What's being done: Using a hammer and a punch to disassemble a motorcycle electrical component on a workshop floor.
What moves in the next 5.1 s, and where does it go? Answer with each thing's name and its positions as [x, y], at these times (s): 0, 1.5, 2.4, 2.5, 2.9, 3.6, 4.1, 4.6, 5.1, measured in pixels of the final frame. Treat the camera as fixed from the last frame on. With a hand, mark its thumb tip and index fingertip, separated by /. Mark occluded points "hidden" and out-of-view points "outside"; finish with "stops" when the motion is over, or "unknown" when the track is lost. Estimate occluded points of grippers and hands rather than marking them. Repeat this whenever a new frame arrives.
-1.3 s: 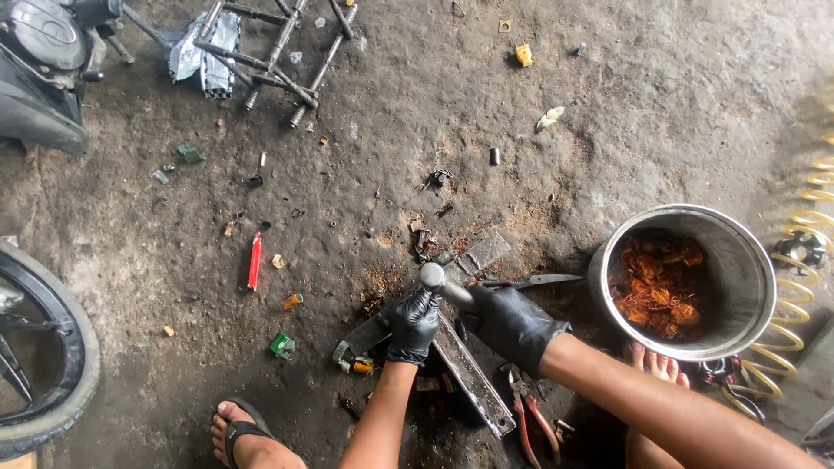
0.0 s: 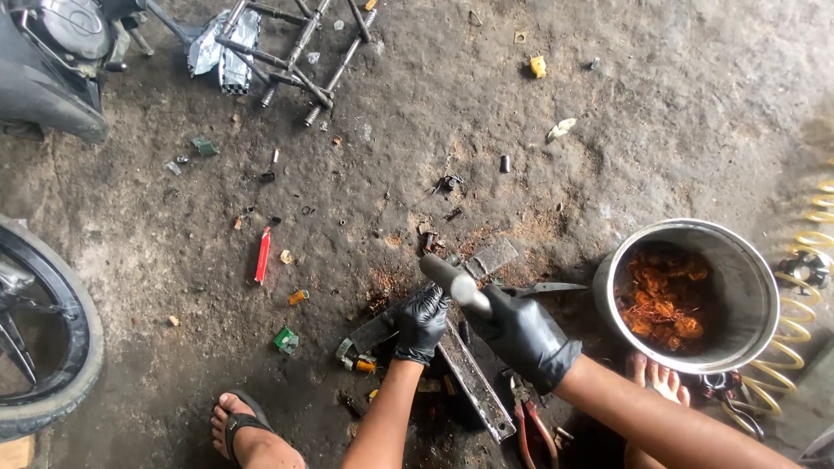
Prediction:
steel hammer: [478, 302] [491, 318] [500, 301] [495, 304] [487, 312] [483, 309] [505, 308] [499, 327] [497, 326]
right hand: [471, 313]/[480, 306] [483, 336]/[489, 329] [494, 319]/[498, 309] [492, 320]/[490, 303] [485, 332]/[483, 306] [482, 328]/[483, 312] [500, 319]/[501, 318] [493, 346]/[500, 340] [492, 344]/[501, 341]

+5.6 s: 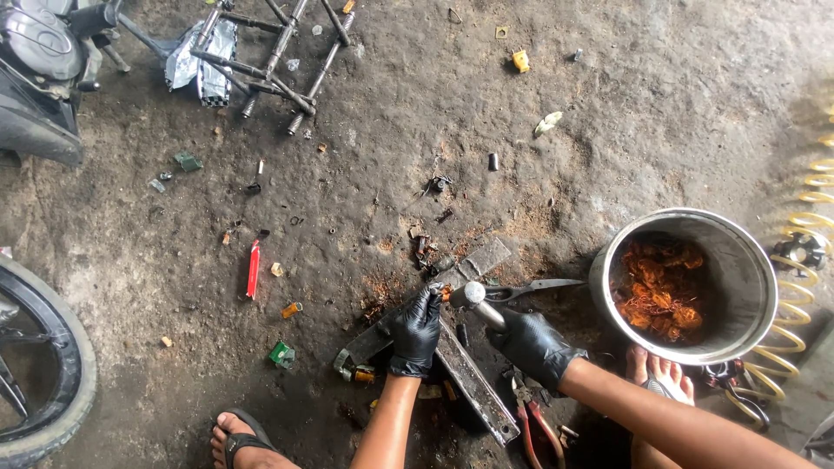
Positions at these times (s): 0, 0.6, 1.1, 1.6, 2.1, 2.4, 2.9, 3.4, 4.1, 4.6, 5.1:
steel hammer: [491, 315] [471, 304] [471, 304] [474, 313] [486, 323] [503, 305] [537, 305] [545, 313] [545, 313] [545, 313] [519, 281]
small metal punch: [434, 287] hidden hidden hidden hidden [431, 282] [399, 280] [399, 281] [395, 291] [397, 292] [422, 285]
copper coil component: [446, 293] hidden hidden hidden hidden [465, 334] [465, 334] [465, 334] [488, 343] [444, 301] [445, 295]
left hand: [437, 295]/[435, 284] [436, 297]/[437, 285] [435, 299]/[437, 289] [437, 303]/[437, 295] [443, 303]/[441, 295] [444, 309]/[434, 288] [394, 283]/[390, 274] [393, 285]/[388, 275] [389, 295]/[387, 284] [392, 298]/[388, 287] [431, 294]/[421, 275]
right hand: [492, 334]/[485, 313] [476, 327]/[476, 312] [472, 322]/[468, 310] [469, 316]/[468, 311] [494, 342]/[495, 336] [500, 321]/[493, 303] [537, 325]/[544, 309] [474, 347]/[472, 314] [496, 337]/[497, 331] [454, 303]/[445, 286] [490, 314]/[487, 281]

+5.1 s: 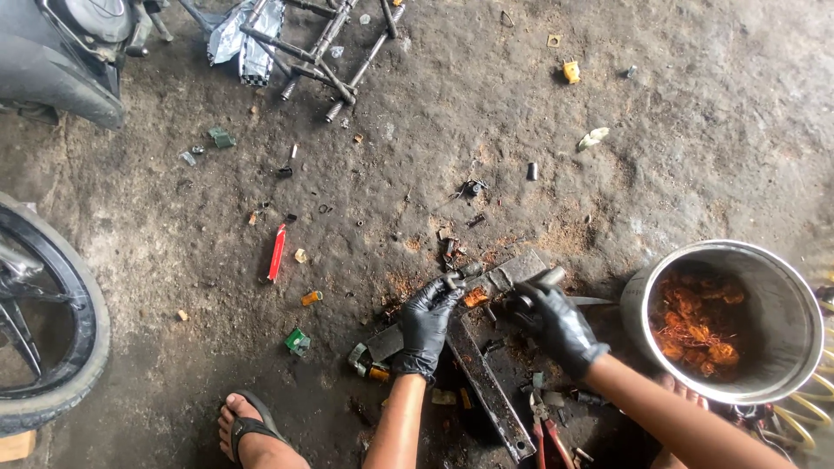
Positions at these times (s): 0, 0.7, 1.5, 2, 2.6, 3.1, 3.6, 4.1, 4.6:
steel hammer: [549, 289] [564, 324] [500, 320] [496, 315] [499, 323] [498, 323] [530, 323] [527, 324] [488, 314]
left hand: [458, 293]/[450, 272] [462, 293]/[462, 288] [459, 298]/[456, 286] [457, 298]/[460, 291] stops
right hand: [515, 319]/[515, 286] [568, 347]/[571, 336] [509, 349]/[501, 325] [505, 345]/[504, 321] [492, 342]/[496, 318] [505, 345]/[502, 323] [523, 344]/[523, 330] [520, 343]/[521, 336] [495, 339]/[497, 311]

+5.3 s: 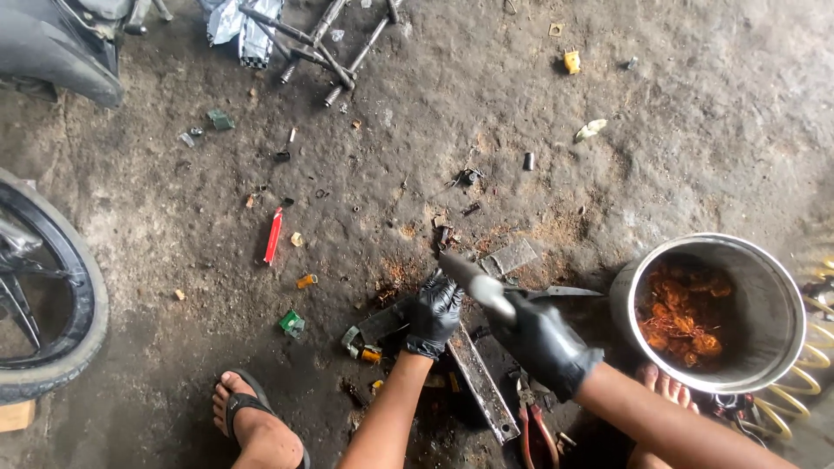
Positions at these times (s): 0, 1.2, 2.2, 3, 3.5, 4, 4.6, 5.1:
steel hammer: [499, 304] [493, 314] [525, 307] [496, 316] [490, 316] [498, 308] [489, 316] [491, 317]
small metal punch: hidden hidden [451, 282] [444, 287] [440, 285] [435, 284] stops
right hand: [494, 323]/[491, 292] [499, 338]/[498, 320] [515, 334]/[520, 322] [493, 343]/[493, 311] [490, 341]/[486, 312] [494, 331]/[491, 307] [487, 341]/[487, 315] [491, 341]/[486, 313]

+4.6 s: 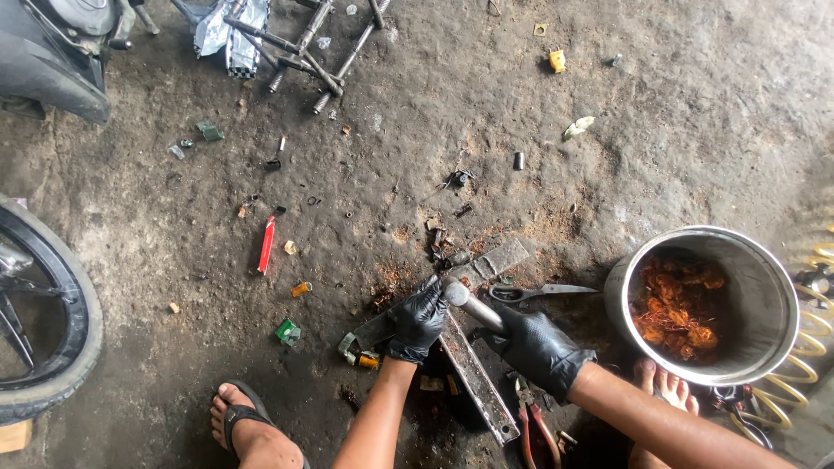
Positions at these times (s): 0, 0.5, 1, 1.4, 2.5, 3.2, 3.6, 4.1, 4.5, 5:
steel hammer: [483, 311] [485, 313] [485, 313] [480, 318] [496, 304] [526, 289] [510, 303] [506, 306] [522, 308] [537, 348]
left hand: [442, 292]/[443, 280] [439, 293]/[445, 279] [447, 297]/[453, 292] [444, 303]/[454, 293] [448, 292]/[450, 283] [456, 287]/[461, 278] [459, 290]/[461, 278] [456, 292]/[469, 283] [461, 292]/[465, 283] [452, 287]/[452, 273]
right hand: [482, 336]/[482, 311] [486, 337]/[481, 309] [491, 336]/[485, 318] [483, 337]/[478, 310] [494, 328]/[495, 310] [520, 316]/[524, 309] [506, 326]/[510, 312] [497, 325]/[493, 297] [508, 332]/[509, 309] [543, 372]/[549, 355]

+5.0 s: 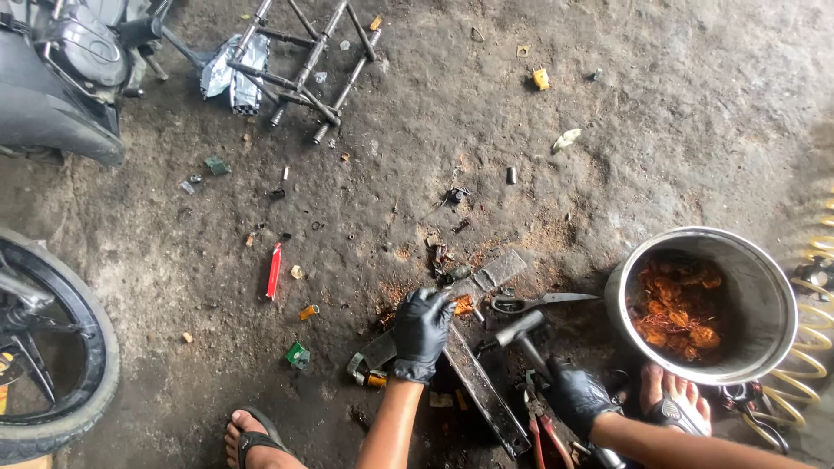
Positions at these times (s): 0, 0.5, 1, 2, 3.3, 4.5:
steel hammer: [537, 358] [534, 380] stops
copper coil component: [463, 305] [464, 311] [494, 297] [482, 337] [493, 334] [476, 319]
left hand: [446, 303]/[445, 289] [446, 300]/[456, 304] [481, 320]/[482, 296] [476, 353]/[475, 339] [493, 343]/[498, 327] [469, 333]/[470, 306]
right hand: [544, 383]/[549, 365] [505, 344]/[509, 336] [486, 304]/[479, 294] [482, 326]/[481, 307] [499, 321]/[487, 304] [486, 318]/[490, 294]

